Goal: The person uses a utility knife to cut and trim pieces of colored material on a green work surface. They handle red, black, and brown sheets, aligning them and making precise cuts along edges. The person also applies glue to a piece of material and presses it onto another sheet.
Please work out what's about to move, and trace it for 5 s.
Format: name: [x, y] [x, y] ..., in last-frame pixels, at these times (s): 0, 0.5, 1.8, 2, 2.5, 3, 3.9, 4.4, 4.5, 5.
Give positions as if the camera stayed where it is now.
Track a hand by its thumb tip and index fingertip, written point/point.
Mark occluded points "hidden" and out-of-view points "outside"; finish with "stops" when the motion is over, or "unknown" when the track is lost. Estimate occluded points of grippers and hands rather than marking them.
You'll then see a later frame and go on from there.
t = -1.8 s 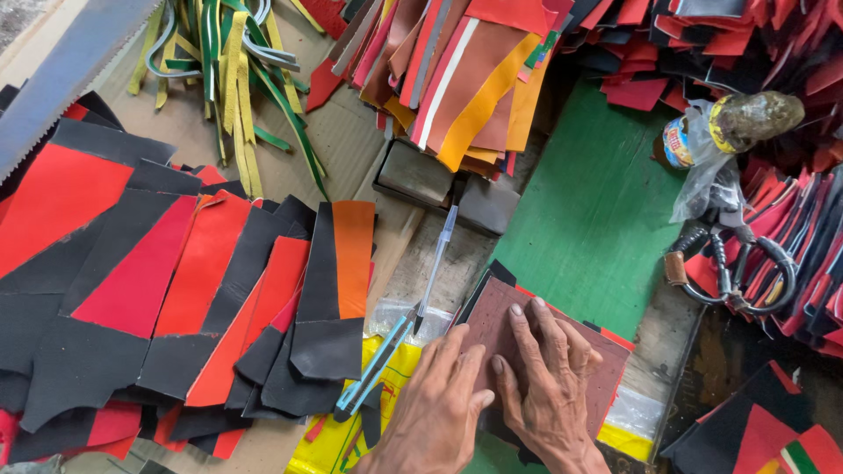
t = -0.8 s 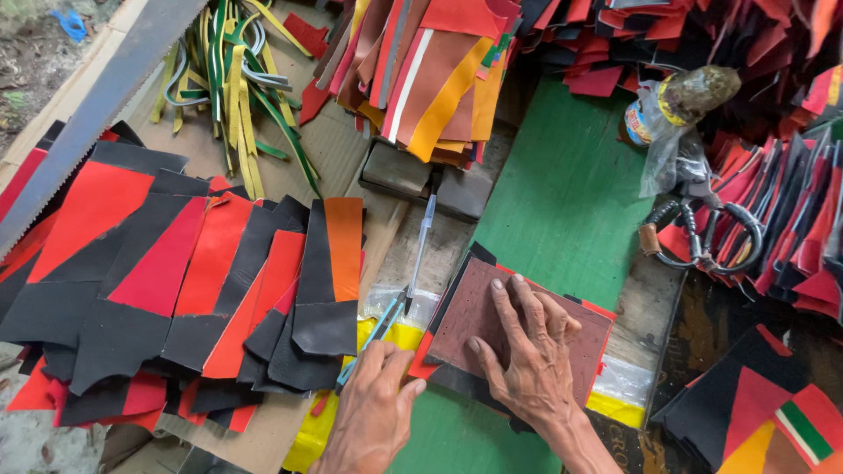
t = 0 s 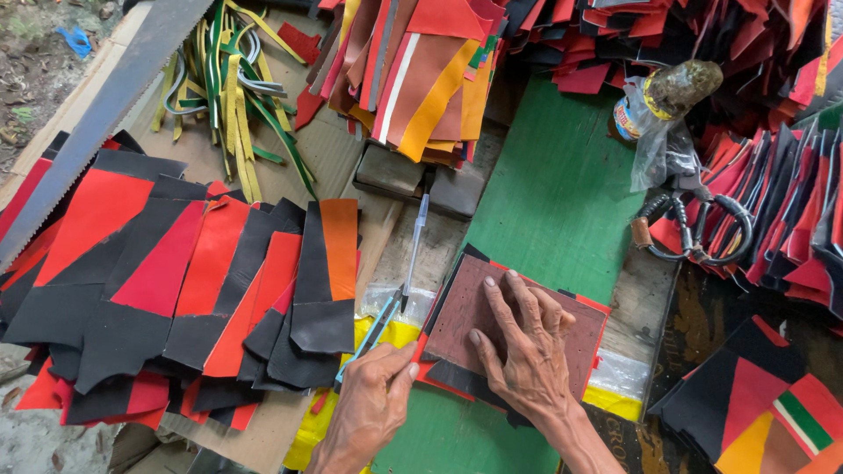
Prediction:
left hand: [413, 365]/[417, 348] [416, 369]/[414, 362] [415, 361]/[417, 340] [414, 364]/[418, 343] [417, 363]/[419, 341] [415, 366]/[419, 345] [418, 366]/[421, 346] [433, 338]/[454, 306] [434, 335]/[456, 305] [428, 330]/[457, 300]
right hand: [476, 339]/[491, 286] [477, 339]/[489, 285] [475, 338]/[488, 286] [475, 338]/[487, 285] [473, 337]/[482, 285] [465, 346]/[479, 287] [476, 394]/[471, 306] [470, 391]/[467, 317] [472, 391]/[472, 322] [541, 413]/[571, 365]

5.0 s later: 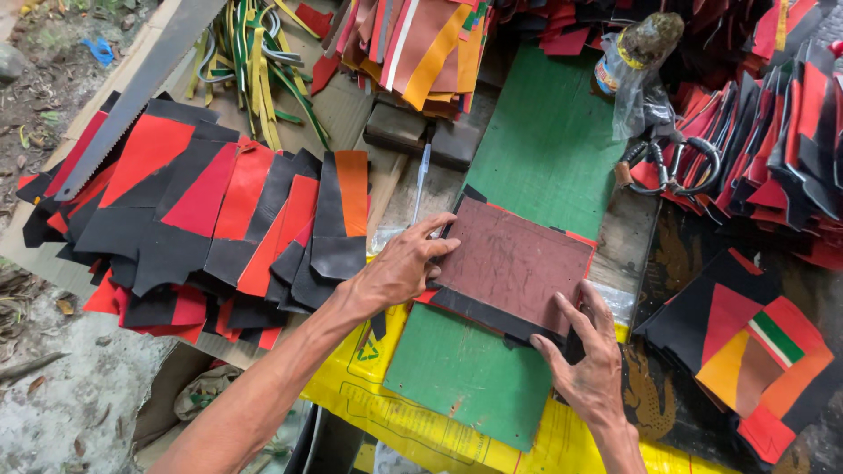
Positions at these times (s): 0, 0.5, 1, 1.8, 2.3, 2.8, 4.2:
left hand: [430, 270]/[457, 240] [427, 267]/[455, 238] [422, 258]/[454, 213] [427, 264]/[449, 231] [427, 262]/[450, 229] [418, 271]/[450, 234] [491, 303]/[540, 272]

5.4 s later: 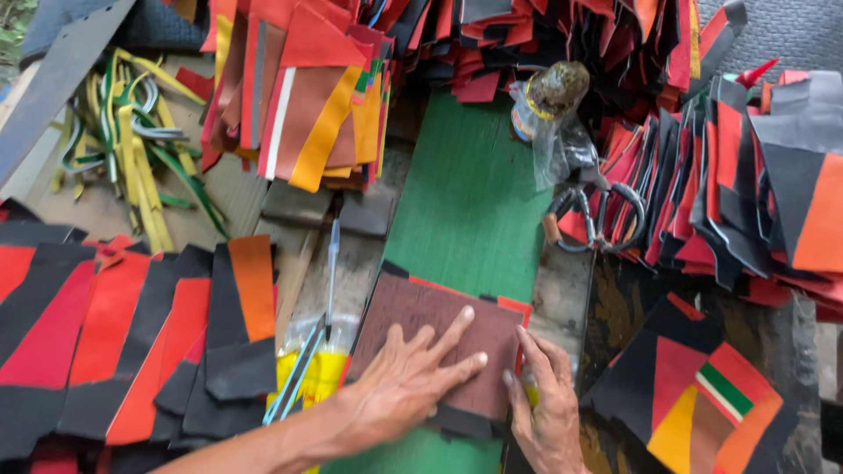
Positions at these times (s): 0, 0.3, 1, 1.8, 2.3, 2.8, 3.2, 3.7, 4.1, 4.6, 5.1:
brown rectangular template sheet: [439, 346] [430, 362] [447, 356] [443, 347] [441, 348] [440, 347] [440, 348] [444, 351] [444, 346] stops
left hand: [424, 403]/[482, 357] [437, 398]/[475, 371] [399, 416]/[439, 354] [411, 427]/[445, 352] [428, 398]/[470, 361] [426, 397]/[467, 363] [425, 398]/[468, 365] [417, 414]/[431, 356] [390, 409]/[424, 355] stops
right hand: [513, 376]/[525, 331] [502, 372]/[516, 324] [517, 373]/[511, 334] [516, 369]/[509, 330] [517, 310]/[515, 302] [516, 308]/[514, 304] [516, 308]/[515, 304] [520, 357]/[515, 328] [514, 371]/[516, 329] [510, 374]/[514, 330] [477, 426]/[496, 344]

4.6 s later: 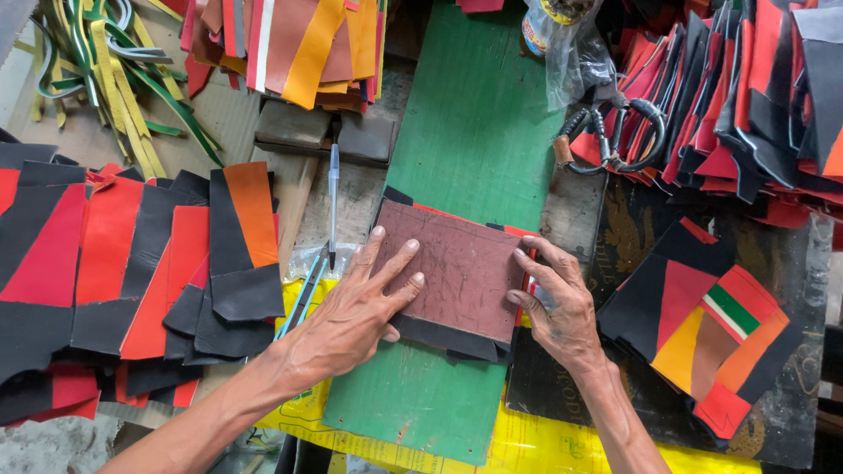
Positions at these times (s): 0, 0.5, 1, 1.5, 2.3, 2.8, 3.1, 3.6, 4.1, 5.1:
brown rectangular template sheet: [444, 271] [444, 269] [445, 275] [442, 289] [444, 272] [449, 270] [445, 271] [446, 270] stops
left hand: [388, 334]/[419, 280] [388, 333]/[419, 279] [456, 339]/[482, 268] [475, 320]/[489, 277] [452, 335]/[480, 255] [444, 338]/[476, 228] [411, 262]/[424, 193] [377, 237]/[387, 182] [397, 252]/[400, 192] [534, 293]/[541, 268]
right hand: [511, 299]/[516, 254] [477, 348]/[497, 268] [496, 319]/[516, 259] [493, 313]/[536, 263] [489, 285]/[505, 242] [448, 329]/[456, 243] [420, 336]/[438, 228] [410, 331]/[432, 227] [406, 329]/[435, 226] [409, 313]/[445, 239]

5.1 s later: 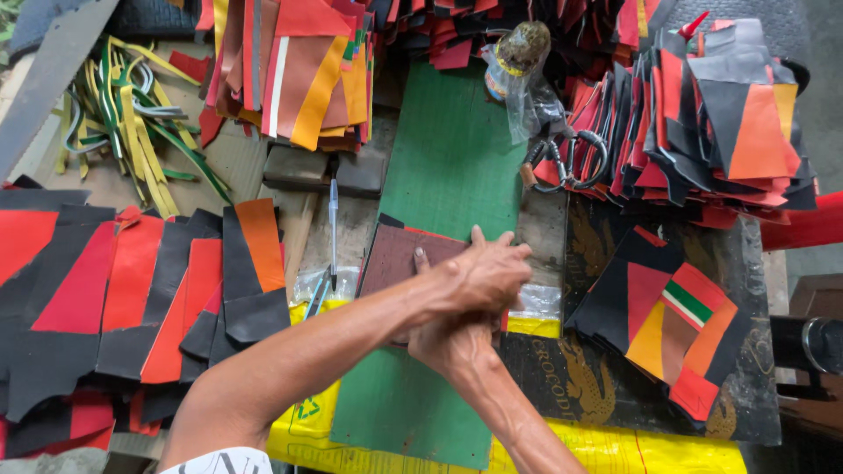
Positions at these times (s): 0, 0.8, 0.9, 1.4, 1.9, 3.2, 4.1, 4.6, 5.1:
left hand: [507, 304]/[512, 281] [418, 259]/[430, 231] [386, 280]/[402, 245] [365, 304]/[385, 249] [415, 323]/[465, 295] [382, 311]/[413, 287] [367, 306]/[373, 271] [367, 309]/[372, 273] [370, 314]/[375, 275]
right hand: [398, 330]/[425, 260] [405, 339]/[431, 252] [401, 339]/[428, 250] [417, 347]/[425, 259] [508, 322]/[490, 270] [490, 343]/[488, 306] stops

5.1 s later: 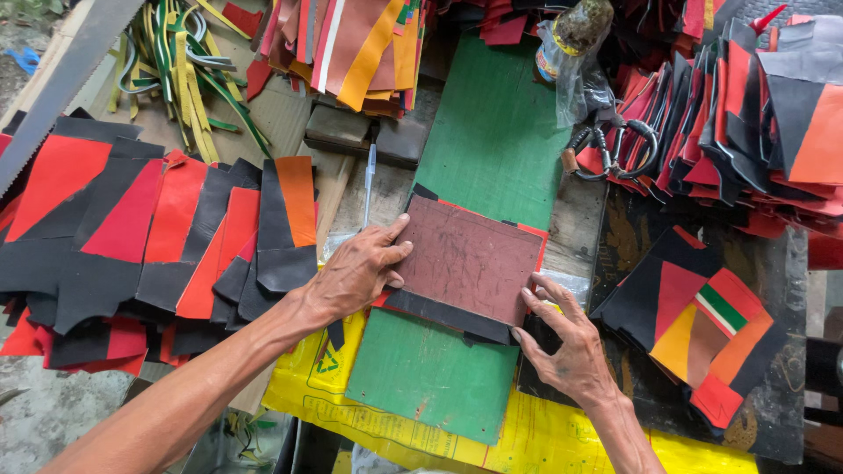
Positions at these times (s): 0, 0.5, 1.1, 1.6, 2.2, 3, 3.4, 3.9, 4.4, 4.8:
left hand: [398, 284]/[408, 247] [399, 284]/[404, 250] [439, 300]/[471, 261] [446, 308]/[487, 270] [449, 307]/[485, 270] [441, 311]/[488, 276] [450, 312]/[468, 257] [444, 304]/[455, 236] [376, 244]/[388, 186] [403, 229]/[407, 177]
right hand: [518, 333]/[524, 291] [519, 331]/[524, 291] [502, 332]/[522, 290] [516, 370]/[526, 335] [471, 384]/[461, 366] [518, 327]/[515, 289] [502, 317]/[515, 263] [456, 309]/[471, 237] [425, 311]/[440, 220] [421, 312]/[440, 224]

